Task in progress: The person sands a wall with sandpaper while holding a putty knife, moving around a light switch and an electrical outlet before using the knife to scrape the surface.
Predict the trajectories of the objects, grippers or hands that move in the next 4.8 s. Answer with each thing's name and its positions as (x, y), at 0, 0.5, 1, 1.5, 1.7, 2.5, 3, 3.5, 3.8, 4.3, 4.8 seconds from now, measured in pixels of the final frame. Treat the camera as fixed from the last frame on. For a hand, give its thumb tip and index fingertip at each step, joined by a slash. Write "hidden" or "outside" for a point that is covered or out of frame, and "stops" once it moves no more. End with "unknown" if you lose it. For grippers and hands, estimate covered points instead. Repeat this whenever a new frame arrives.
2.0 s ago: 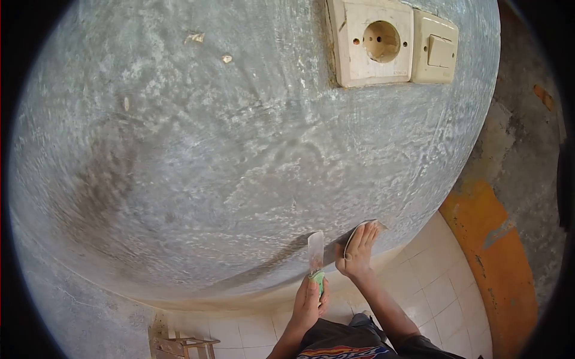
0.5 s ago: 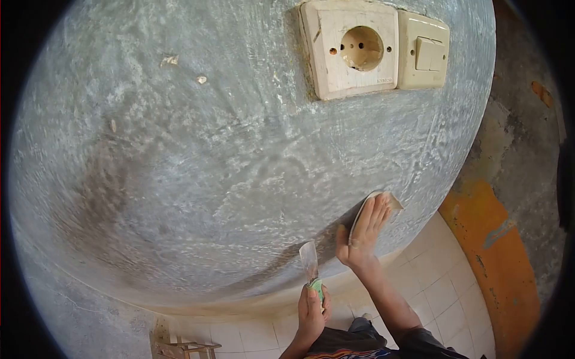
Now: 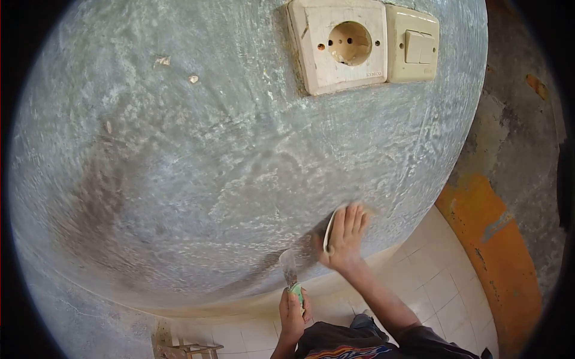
putty knife with green handle: (293, 283) (293, 282) (314, 273) (360, 249) (374, 237) (382, 218) (340, 230) (256, 261) (238, 272) (235, 272) (226, 273)
folded sandpaper sheet: (346, 227) (355, 219) (384, 213) (411, 193) (414, 191) (411, 191) (387, 206) (323, 228) (316, 215) (297, 222) (282, 225)
left hand: (290, 293)/(305, 295) (288, 292)/(305, 289) (310, 282)/(325, 280) (355, 259)/(365, 258) (381, 248)/(377, 247) (384, 235)/(391, 218) (345, 252)/(354, 228) (262, 291)/(270, 262) (241, 310)/(250, 274) (240, 308)/(235, 269) (228, 309)/(232, 269)
right hand: (318, 238)/(342, 210) (324, 229)/(352, 201) (354, 220)/(386, 195) (385, 204)/(410, 176) (392, 210)/(411, 177) (395, 211)/(405, 176) (370, 227)/(382, 192) (303, 249)/(316, 211) (284, 231)/(311, 193) (273, 238)/(289, 204) (261, 244)/(273, 206)

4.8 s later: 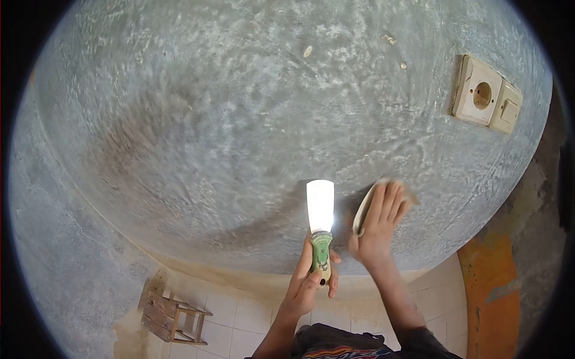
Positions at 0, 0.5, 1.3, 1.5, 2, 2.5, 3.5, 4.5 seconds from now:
putty knife with green handle: (321, 233) (276, 225) (224, 221) (229, 221) (221, 222) (175, 214) (141, 209) (125, 206)
folded sandpaper sheet: (381, 206) (341, 206) (281, 231) (282, 204) (279, 206) (238, 215) (196, 224) (172, 216)
left hand: (320, 268)/(318, 234) (257, 257)/(275, 225) (204, 246)/(231, 221) (209, 245)/(233, 219) (205, 251)/(224, 225) (159, 239)/(182, 214) (129, 227)/(146, 208) (114, 223)/(132, 207)
right hand: (353, 218)/(381, 187) (308, 212)/(343, 187) (263, 234)/(283, 218) (257, 208)/(283, 184) (252, 216)/(273, 187) (222, 216)/(238, 197) (189, 225)/(193, 209) (166, 218)/(170, 203)

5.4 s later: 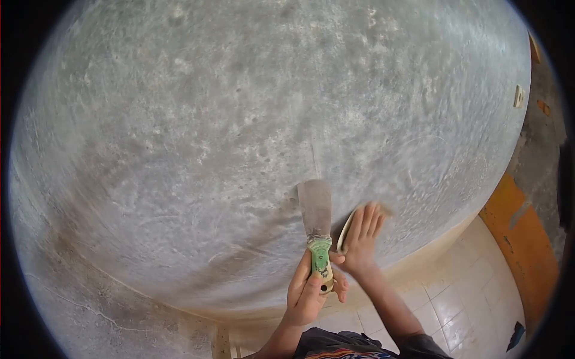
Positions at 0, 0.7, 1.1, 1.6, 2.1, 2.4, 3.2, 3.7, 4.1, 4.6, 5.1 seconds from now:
putty knife with green handle: (319, 238) (327, 242) (303, 248) (252, 253) (222, 259) (215, 261) (204, 267) stops
folded sandpaper sheet: (362, 226) (363, 229) (347, 241) (308, 248) (281, 251) (285, 212) (276, 263) (266, 266) (259, 242) (270, 233) (262, 231)
left hand: (317, 274)/(318, 241) (330, 278)/(337, 254) (308, 279)/(311, 250) (251, 290)/(256, 259) (218, 294)/(226, 266) (213, 294)/(221, 267) (204, 298)/(214, 270) (199, 297)/(213, 274) stops
right hand: (334, 236)/(360, 209) (342, 243)/(356, 212) (330, 254)/(341, 224) (290, 262)/(299, 234) (262, 260)/(275, 235) (254, 226)/(277, 194) (262, 272)/(269, 248) (252, 276)/(254, 253) (240, 251)/(252, 224) (243, 241)/(266, 215) (240, 239)/(257, 212)

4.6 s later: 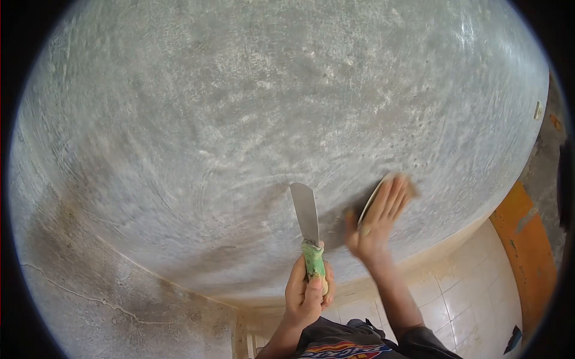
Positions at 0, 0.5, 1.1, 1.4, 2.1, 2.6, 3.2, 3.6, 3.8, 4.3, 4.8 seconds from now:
putty knife with green handle: (311, 241) (308, 240) (311, 238) (310, 239) (305, 238) (305, 239) (300, 241) (297, 242) (298, 246) (303, 255) (289, 263)
folded sandpaper sheet: (386, 199) (380, 197) (351, 232) (396, 183) (362, 228) (361, 229) (362, 232) (350, 241) (389, 198) (391, 182) (378, 142)
left hand: (317, 276)/(317, 245) (314, 273)/(321, 248) (312, 271)/(322, 249) (314, 270)/(320, 247) (305, 271)/(315, 240) (307, 270)/(321, 251) (295, 261)/(319, 247) (284, 255)/(317, 239) (282, 253)/(315, 242) (291, 260)/(315, 250) (276, 268)/(299, 257)
right hand: (349, 210)/(387, 181) (346, 208)/(381, 177) (326, 245)/(347, 216) (352, 204)/(389, 171) (334, 238)/(363, 215) (336, 238)/(359, 211) (335, 241)/(356, 214) (328, 253)/(343, 226) (356, 209)/(384, 175) (360, 204)/(379, 160) (332, 186)/(349, 130)

